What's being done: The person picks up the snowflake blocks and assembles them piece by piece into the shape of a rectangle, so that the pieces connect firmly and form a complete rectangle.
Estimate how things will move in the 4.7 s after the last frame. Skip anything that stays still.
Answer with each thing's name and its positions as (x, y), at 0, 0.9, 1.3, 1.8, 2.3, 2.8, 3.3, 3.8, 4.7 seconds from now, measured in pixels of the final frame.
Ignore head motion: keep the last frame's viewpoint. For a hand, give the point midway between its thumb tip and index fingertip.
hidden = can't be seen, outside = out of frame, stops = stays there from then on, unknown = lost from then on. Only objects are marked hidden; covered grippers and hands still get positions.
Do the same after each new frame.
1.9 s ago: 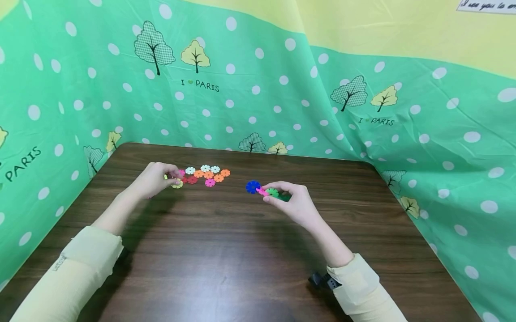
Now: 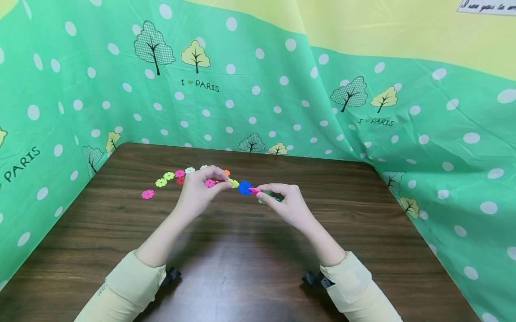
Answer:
blue, pink and green snowflake block chain: (256, 191) (256, 193) (255, 192) (255, 193) (255, 194) (255, 192) (252, 197) (259, 195) (272, 188)
yellow snowflake block: (234, 183) (235, 186) (234, 185) (234, 186) (234, 187) (236, 187) (235, 188) (242, 185) (261, 173)
left hand: (237, 184) (238, 185) (237, 184) (238, 186) (238, 186) (241, 187) (240, 188) (230, 182) (165, 186)
right hand: (263, 195) (264, 196) (264, 195) (264, 196) (263, 197) (263, 196) (260, 200) (268, 196) (280, 184)

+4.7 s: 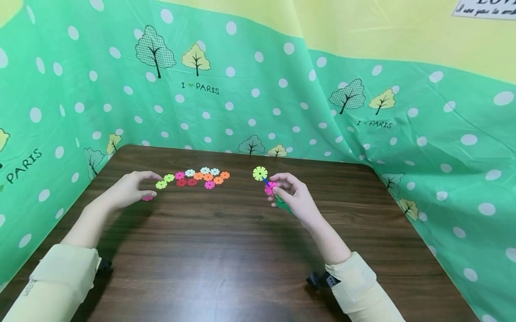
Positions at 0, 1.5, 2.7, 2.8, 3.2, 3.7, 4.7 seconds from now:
blue, pink and green snowflake block chain: (271, 189) (272, 192) (268, 191) (268, 192) (262, 198) (260, 199) (260, 203)
yellow snowflake block: (260, 174) (264, 174) (256, 181) (255, 181) (250, 182) (246, 185) (247, 190)
pink snowflake block: (148, 197) (148, 190) (196, 163) (200, 162) (218, 163) (233, 172) (240, 181)
left hand: (164, 187) (156, 191) (203, 165) (207, 164) (225, 164) (241, 174) (248, 181)
right hand: (279, 184) (279, 187) (270, 192) (269, 192) (265, 191) (262, 192) (261, 196)

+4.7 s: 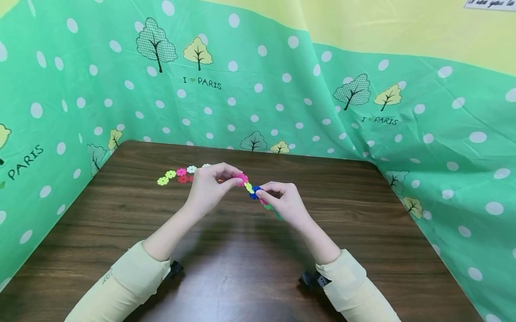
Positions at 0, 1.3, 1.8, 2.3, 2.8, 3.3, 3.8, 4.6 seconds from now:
blue, pink and green snowflake block chain: (263, 201) (265, 206) (269, 208) (270, 211) (272, 208) (270, 209) (275, 212) (275, 211)
yellow snowflake block: (249, 188) (259, 187) (268, 186) (271, 190) (273, 188) stops
pink snowflake block: (243, 180) (254, 176) (267, 176) (271, 179) stops
left hand: (251, 179) (246, 168) (219, 160) (188, 159) (172, 171) (170, 180) (169, 180) (174, 171)
right hand: (263, 194) (269, 185) (275, 182) (278, 185) (279, 184) (279, 184) (282, 181) (282, 177)

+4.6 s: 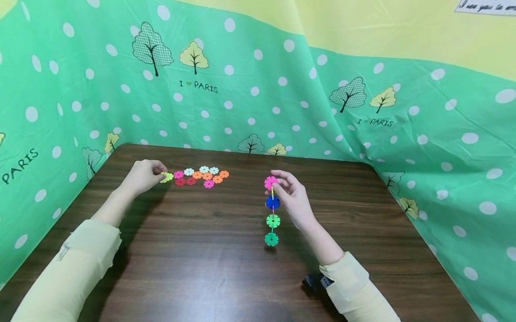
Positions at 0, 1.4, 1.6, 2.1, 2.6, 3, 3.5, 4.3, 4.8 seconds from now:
blue, pink and green snowflake block chain: (272, 214) (255, 204) (253, 204) (252, 201) (250, 202) (250, 204) (251, 206) (258, 206) (260, 206)
yellow snowflake block: (272, 193) (258, 193) (257, 193) (255, 192) (253, 194) (252, 197) (254, 198) (261, 194) (263, 193)
pink snowflake block: (271, 182) (257, 185) (256, 186) (254, 185) (252, 188) (252, 191) (254, 191) (262, 185) (264, 183)
yellow snowflake block: (164, 178) (213, 170) (221, 174) (236, 182) (241, 188) (242, 191) (244, 192) (251, 188) (254, 186)
left hand: (171, 175) (218, 166) (227, 169) (242, 179) (249, 185) (250, 188) (251, 188) (227, 175) (221, 178)
right hand: (279, 180) (267, 186) (265, 186) (265, 186) (263, 189) (262, 192) (263, 191) (270, 186) (272, 184)

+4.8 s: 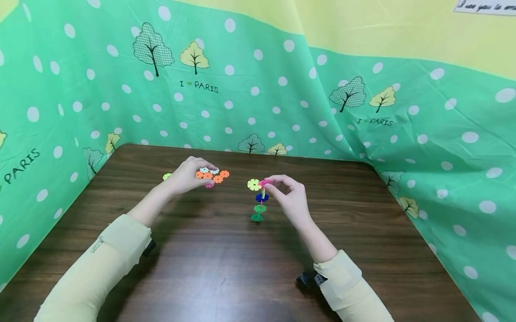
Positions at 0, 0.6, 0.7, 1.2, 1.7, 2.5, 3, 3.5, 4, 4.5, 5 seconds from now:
pink snowflake block: (210, 185) (210, 185) (210, 185) (208, 186) (206, 188) (208, 177) (214, 171) (224, 173) (232, 180) (239, 183) (241, 184)
left hand: (221, 178) (217, 182) (217, 184) (214, 188) (212, 190) (216, 177) (224, 173) (231, 174) (240, 182) (247, 185) (249, 185)
right hand: (273, 183) (273, 182) (272, 182) (271, 183) (271, 184) (270, 183) (269, 183) (268, 184) (267, 183) (267, 184) (263, 188)

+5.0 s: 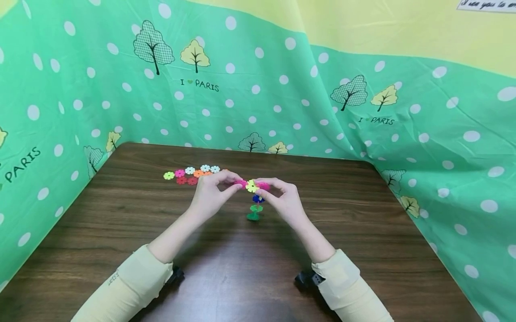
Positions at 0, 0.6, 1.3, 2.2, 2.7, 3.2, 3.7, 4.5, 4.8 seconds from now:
blue, pink and green snowflake block chain: (257, 205) (261, 209) (258, 211) (267, 207) stops
yellow snowflake block: (260, 197) (263, 200) (261, 200) (271, 193) stops
pink snowflake block: (263, 186) (266, 189) (265, 188) (274, 182) (274, 181) (276, 181) (274, 182) stops
yellow snowflake block: (252, 186) (254, 190) (253, 189) (264, 184) (264, 183) (265, 183) (264, 183) stops
pink snowflake block: (242, 184) (246, 187) (243, 187) (253, 183) (254, 182) (255, 181) (254, 182) stops
left hand: (250, 185) (254, 188) (252, 188) (216, 174) (200, 175) (199, 181) (200, 182) (199, 182) (203, 176)
right hand: (264, 188) (265, 191) (265, 190) (276, 183) (276, 183) (278, 182) (276, 183) stops

